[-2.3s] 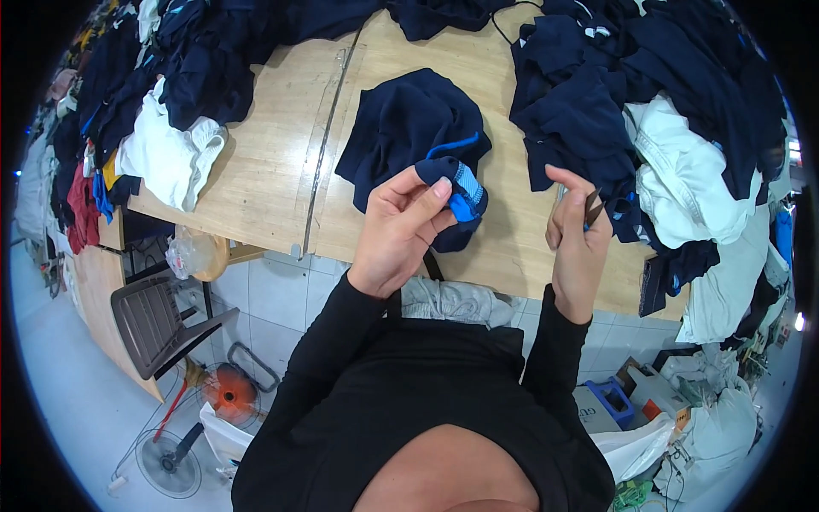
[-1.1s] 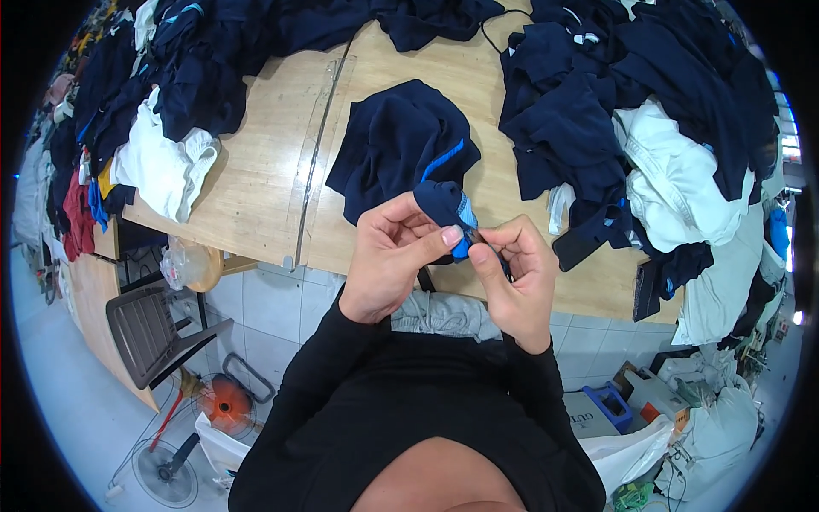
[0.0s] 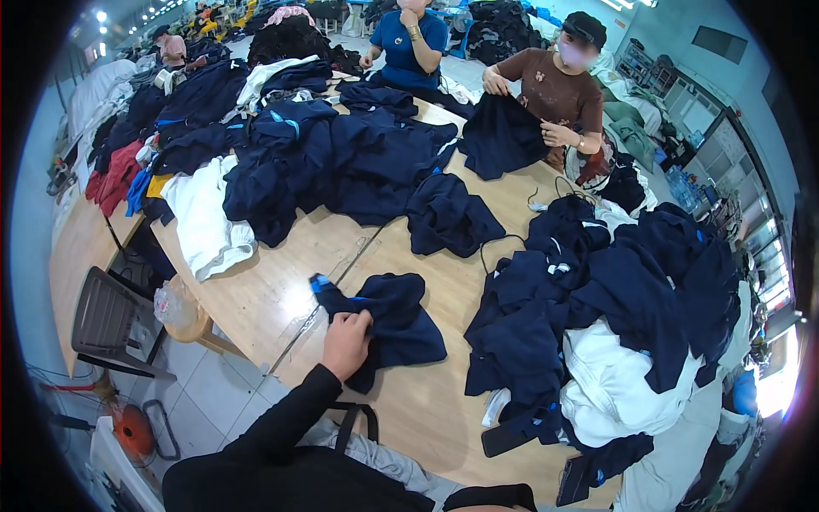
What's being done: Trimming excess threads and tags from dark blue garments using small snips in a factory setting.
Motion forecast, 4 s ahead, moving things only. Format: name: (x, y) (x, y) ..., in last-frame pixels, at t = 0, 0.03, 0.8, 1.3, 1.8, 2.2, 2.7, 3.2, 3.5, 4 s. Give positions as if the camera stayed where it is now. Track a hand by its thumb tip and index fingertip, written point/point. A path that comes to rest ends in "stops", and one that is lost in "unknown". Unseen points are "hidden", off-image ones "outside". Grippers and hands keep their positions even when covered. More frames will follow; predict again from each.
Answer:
navy shorts with blue stripe: (386, 323) (389, 321) (375, 322) (373, 321) (376, 316) (365, 316) (363, 323) (362, 317) stops
small blue-handled thread snips: hidden hidden outside (477, 381) (416, 330) (432, 374) (415, 398) (422, 407) (419, 398) (408, 391)
left hand: (370, 338)/(371, 320) (371, 331)/(373, 315) (328, 307)/(325, 286) (344, 394)/(347, 389) (372, 339)/(362, 323) (391, 349)/(407, 359) (369, 358)/(381, 367) (378, 368)/(376, 340) (377, 377)/(369, 340) (375, 376)/(368, 336)
right hand: outside outside outside (458, 372)/(453, 373) (399, 322)/(415, 312) (415, 359)/(419, 353) (418, 380)/(411, 368) (399, 382)/(406, 370) (401, 379)/(405, 374) (392, 386)/(411, 371)

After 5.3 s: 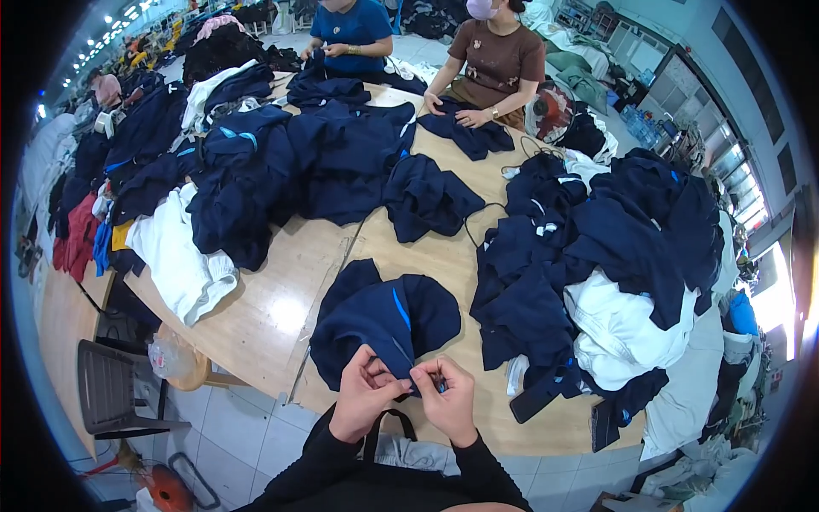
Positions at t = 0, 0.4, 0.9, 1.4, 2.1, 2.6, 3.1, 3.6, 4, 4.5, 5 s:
navy shorts with blue stripe: (381, 323) (384, 323) (377, 329) (386, 327) (385, 341) (391, 347) (400, 340) (394, 344) (397, 340) (395, 323) (374, 323)
small blue-handled thread snips: (439, 381) (450, 356) (452, 356) (454, 357) (454, 379) (483, 367) (495, 383) (518, 355) (523, 352) (505, 369) (493, 346)
left hand: (410, 381)/(396, 357) (422, 414)/(428, 386) (426, 395)/(433, 384) outside/(582, 433) (455, 491)/(519, 427) (396, 411)/(390, 388) (390, 371)/(391, 360) (345, 350)/(361, 346) (356, 360)/(357, 369) (335, 347)/(350, 329) (317, 369)/(297, 342)
right hand: (416, 370)/(421, 372) (441, 343)/(442, 344) (427, 344)/(437, 334) (442, 349)/(450, 338) (435, 376)/(445, 369) (477, 357)/(473, 365) (508, 341)/(497, 349) (503, 348)/(501, 346) (513, 349)/(508, 344) (520, 358)/(514, 333) (461, 344)/(468, 328)

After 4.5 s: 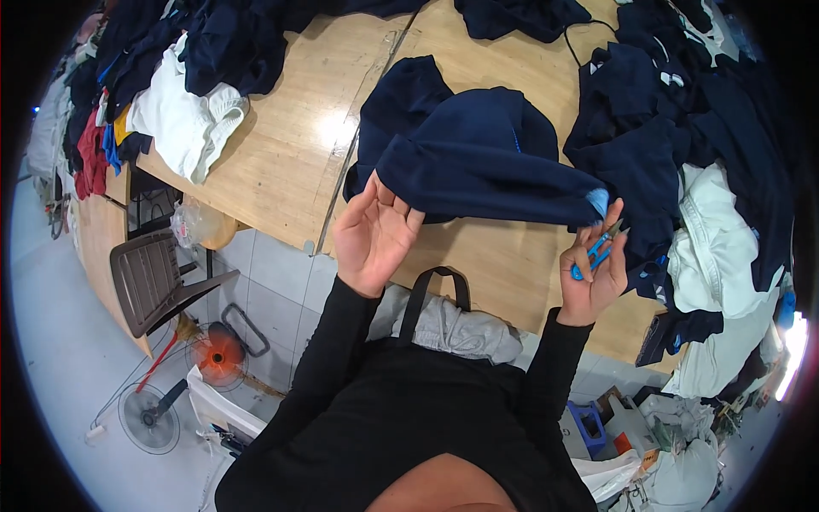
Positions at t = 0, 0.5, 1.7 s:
navy shorts with blue stripe: (461, 151) (429, 149) (429, 149)
small blue-handled thread snips: (598, 250) (594, 215) (600, 260)
left hand: (367, 187)/(389, 159) (339, 222)/(308, 186) (473, 358)/(497, 337)
right hand: (621, 243)/(621, 203) (552, 199)/(563, 177) (587, 237)/(578, 235)

